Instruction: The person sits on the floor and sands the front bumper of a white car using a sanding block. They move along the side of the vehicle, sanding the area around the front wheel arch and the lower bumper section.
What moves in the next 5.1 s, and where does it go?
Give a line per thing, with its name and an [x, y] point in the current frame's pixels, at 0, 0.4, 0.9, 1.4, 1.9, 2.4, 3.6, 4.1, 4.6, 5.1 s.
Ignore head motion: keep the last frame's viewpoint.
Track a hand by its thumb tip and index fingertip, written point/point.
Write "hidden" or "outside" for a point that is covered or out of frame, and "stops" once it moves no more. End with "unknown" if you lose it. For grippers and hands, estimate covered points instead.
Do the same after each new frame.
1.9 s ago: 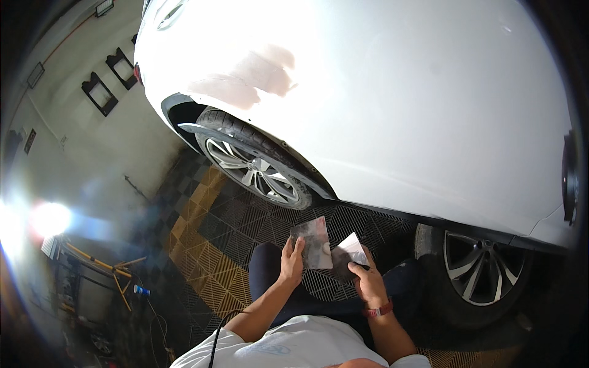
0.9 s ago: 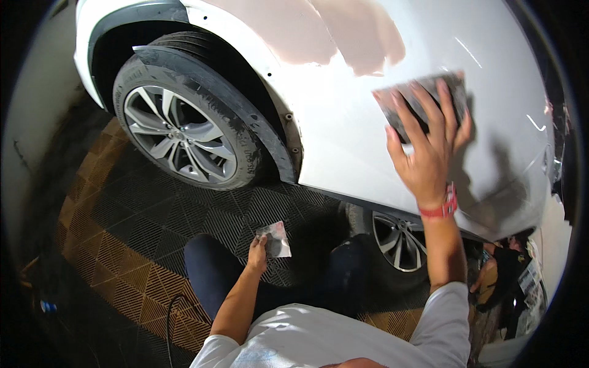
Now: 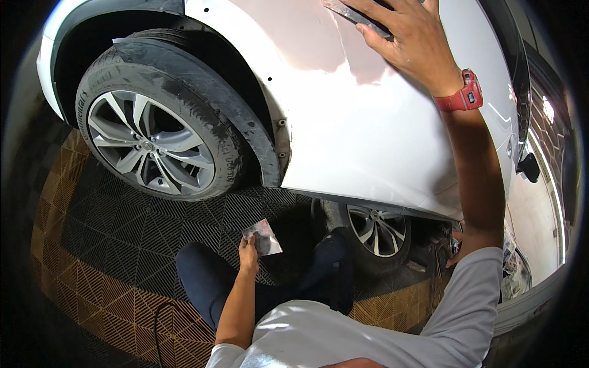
metal putty spreader with red-stained corner: [262, 238] [264, 238] [264, 240] [264, 241] [263, 240] [264, 239] [242, 210] [250, 208] [267, 238] [268, 242]
metal putty spreader with dark grip: [361, 15] [371, 23] [385, 57] [395, 65] [357, 20] [375, 70] [307, 229] [313, 218] [387, 63] [367, 19]
left hand: [252, 234]/[253, 231] [253, 233]/[253, 232] [253, 234]/[253, 232] [254, 236]/[251, 234] [252, 236]/[249, 234] [253, 235]/[250, 234] [229, 212]/[227, 202] [239, 213]/[233, 202] [259, 234]/[262, 230] [257, 237]/[253, 237]
right hand: [374, 27]/outside [377, 40]/[356, 13] [366, 87]/[355, 66] [371, 91]/[363, 68] [352, 42]/[341, 10] [356, 99]/[345, 77] [306, 258]/[295, 241] [308, 248]/[301, 229] [368, 100]/[357, 68] [354, 52]/[337, 24]

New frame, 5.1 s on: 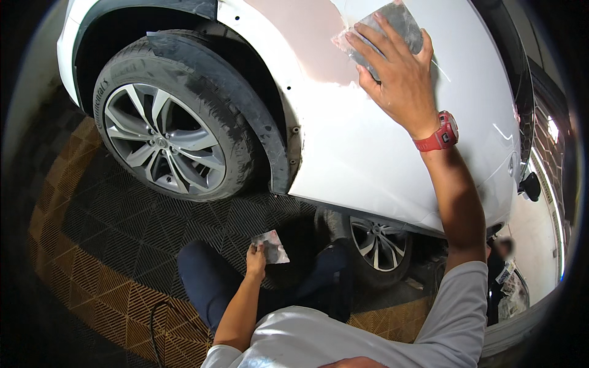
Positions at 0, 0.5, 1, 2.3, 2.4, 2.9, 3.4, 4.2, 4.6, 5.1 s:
metal putty spreader with red-stained corner: [270, 247] [272, 247] [271, 247] [271, 248] [270, 248] [261, 225] [265, 212] [272, 246] [270, 247] [265, 247]
metal putty spreader with dark grip: [379, 39] [385, 39] [384, 48] [380, 48] [378, 65] [380, 123] [396, 130] [375, 42] [398, 66] [399, 115]
left hand: [260, 241]/[255, 242] [262, 240]/[258, 240] [262, 241]/[254, 241] [264, 240]/[257, 240] [263, 241]/[257, 240] [251, 226]/[249, 219] [254, 211]/[260, 201] [263, 240]/[258, 240] [263, 240]/[256, 241] [257, 241]/[254, 240]
right hand: [366, 68]/[353, 42] [373, 66]/[357, 41] [372, 76]/[358, 51] [366, 75]/[351, 53] [364, 92]/[349, 70] [361, 152]/[347, 129] [386, 162]/[368, 143] [383, 57]/[365, 36] [390, 96]/[373, 79] [386, 145]/[378, 127]

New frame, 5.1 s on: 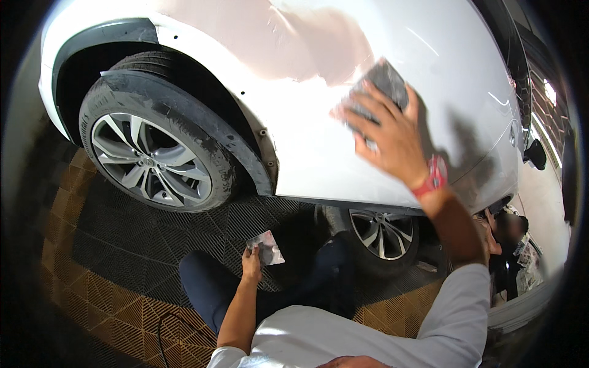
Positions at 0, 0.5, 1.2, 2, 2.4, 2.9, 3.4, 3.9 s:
metal putty spreader with red-stained corner: [265, 249] [273, 234] [257, 242] [255, 254] [256, 255] [255, 255] [249, 264] [194, 320]
metal putty spreader with dark grip: [372, 99] [306, 243] [378, 174] [352, 120] [339, 83] [334, 210] [287, 237] hidden
left hand: [256, 245]/[254, 243] [264, 232]/[261, 226] [250, 240]/[254, 235] [246, 250]/[242, 250] [251, 249]/[246, 248] [245, 251]/[251, 246] [232, 254]/[223, 258] [153, 344]/[167, 315]
right hand: [362, 135]/[349, 116] [311, 260]/[294, 253] [378, 184]/[377, 159] [353, 136]/[339, 104] [338, 106]/[315, 85] [337, 217]/[327, 199] [298, 249]/[287, 231] unknown

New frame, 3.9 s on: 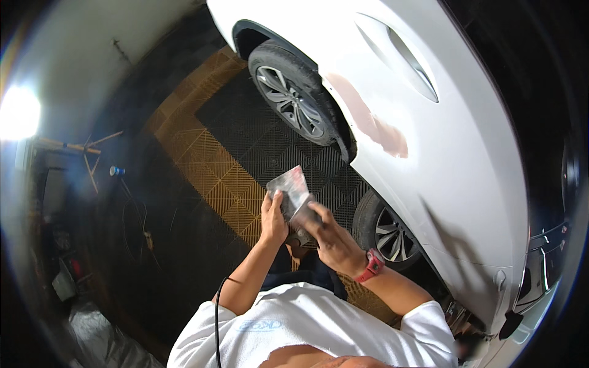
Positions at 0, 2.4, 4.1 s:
metal putty spreader with red-stained corner: [288, 191] [82, 135] [82, 120]
metal putty spreader with dark grip: [308, 219] [81, 155] [91, 109]
left hand: [276, 191]/[280, 186] [70, 156]/[81, 145] [75, 114]/[87, 111]

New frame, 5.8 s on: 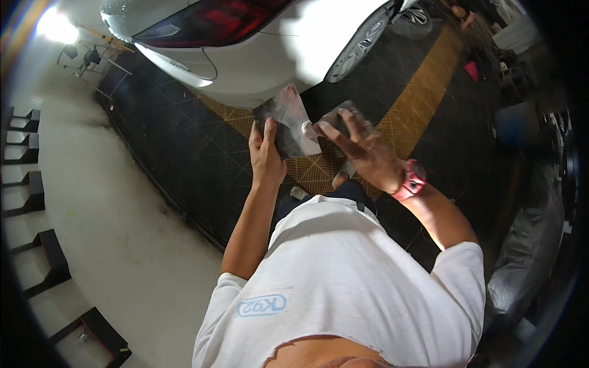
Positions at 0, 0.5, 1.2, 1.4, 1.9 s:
metal putty spreader with red-stained corner: [287, 122] [268, 106] outside outside outside
metal putty spreader with dark grip: [341, 127] [333, 124] [350, 79] [340, 61] [343, 48]
left hand: [267, 120]/[273, 114] [248, 107]/[245, 101] outside outside outside
right hand: [343, 144]/[323, 125] [328, 147]/[305, 136] [354, 80]/[355, 74] [342, 61]/[344, 55] [340, 53]/[345, 44]

